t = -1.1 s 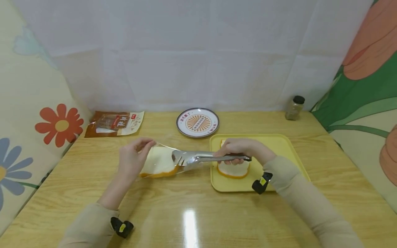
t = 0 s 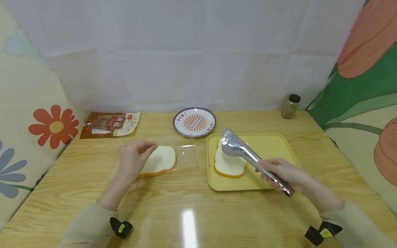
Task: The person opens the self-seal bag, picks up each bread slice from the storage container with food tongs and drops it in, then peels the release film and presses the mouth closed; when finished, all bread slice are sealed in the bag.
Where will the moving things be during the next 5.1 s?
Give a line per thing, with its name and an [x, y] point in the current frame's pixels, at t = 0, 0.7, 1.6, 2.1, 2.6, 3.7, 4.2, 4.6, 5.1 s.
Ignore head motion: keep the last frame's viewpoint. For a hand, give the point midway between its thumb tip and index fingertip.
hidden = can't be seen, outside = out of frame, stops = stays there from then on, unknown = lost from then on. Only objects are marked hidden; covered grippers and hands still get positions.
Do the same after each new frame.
metal food tongs: [254, 161] [273, 181] [279, 202] [270, 198] [266, 195] [266, 190] [250, 183] [245, 180] [239, 181]
white bread slice: [230, 160] [230, 160] [230, 160] [229, 157] [228, 154] [231, 152] [227, 153] stops
right hand: [243, 166] [261, 188] [268, 208] [258, 206] [256, 204] [254, 197] [238, 190] [231, 187] [226, 185]

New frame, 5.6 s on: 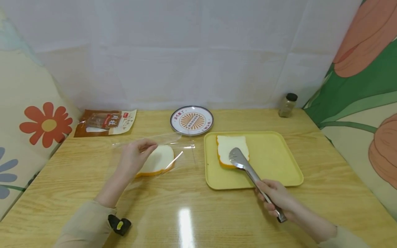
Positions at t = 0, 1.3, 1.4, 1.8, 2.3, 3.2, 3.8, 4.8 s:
metal food tongs: [256, 180] [279, 179] [279, 178] [272, 172] [258, 168] [251, 171] [254, 166] [240, 162]
white bread slice: [233, 151] [245, 147] [243, 146] [230, 146] [211, 152] [201, 164] [205, 162] [194, 162]
right hand: [241, 186] [266, 186] [266, 185] [261, 179] [248, 174] [243, 176] [248, 170] [234, 166]

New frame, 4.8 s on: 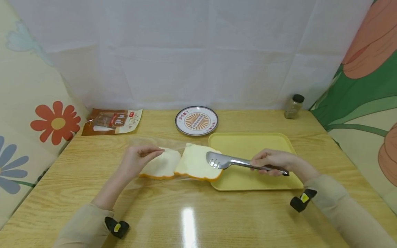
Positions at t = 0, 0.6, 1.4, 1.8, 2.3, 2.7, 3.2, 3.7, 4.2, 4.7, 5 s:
metal food tongs: [245, 163] [235, 162] [223, 160] [216, 159] [209, 159] [204, 158] [198, 157] [202, 158] [212, 159] [214, 158] [223, 158]
white bread slice: [160, 164] [156, 166] [149, 171] [150, 176] [158, 179] [159, 179] [162, 180] stops
white bread slice: [198, 163] [189, 163] [178, 162] [171, 163] [165, 163] [161, 163] stops
right hand: [239, 168] [230, 166] [218, 163] [211, 162] [205, 162] [199, 161] [194, 159] [198, 161] [208, 162] [209, 160] [217, 161]

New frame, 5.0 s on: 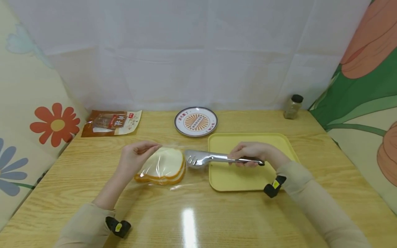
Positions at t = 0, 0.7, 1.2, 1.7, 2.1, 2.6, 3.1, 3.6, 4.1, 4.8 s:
metal food tongs: [223, 158] [251, 155] [273, 158] [296, 159] [326, 157] [338, 161] [334, 162] [328, 157] [324, 155] [324, 157]
right hand: [217, 161] [245, 161] [264, 167] [286, 165] [313, 164] [325, 165] [322, 166] [316, 163] [313, 163] [313, 152]

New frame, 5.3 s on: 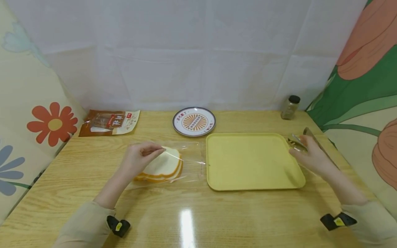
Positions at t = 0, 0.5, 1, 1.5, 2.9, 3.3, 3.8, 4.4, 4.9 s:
white bread slice: [163, 179] [162, 179] [162, 179] [162, 179] [161, 179] [163, 179] [164, 179] [164, 176] [181, 143]
left hand: [151, 150] [151, 151] [152, 151] [152, 151] [165, 137] [176, 140] [178, 145] [166, 135] [150, 120]
right hand: [280, 141] [234, 151] [195, 178] [174, 184] [167, 178] [170, 178] [171, 178] [177, 170] [191, 146]

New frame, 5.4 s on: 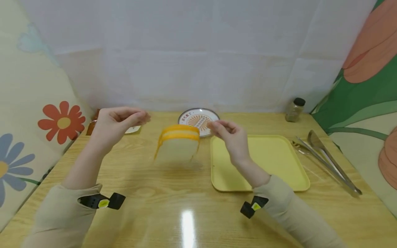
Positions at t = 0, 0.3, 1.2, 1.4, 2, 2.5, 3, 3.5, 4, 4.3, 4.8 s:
clear self-seal bag: [177, 141] [179, 137] [179, 148] [179, 149] [180, 151] stops
white bread slice: [179, 131] [180, 129] [177, 140] [177, 140] [175, 144] [175, 145] [172, 146] stops
white bread slice: [177, 149] [180, 148] [181, 159] [182, 159] [182, 162] [182, 162] [179, 162] stops
left hand: [135, 114] [131, 114] [131, 124] [132, 126] [135, 128] [134, 126] stops

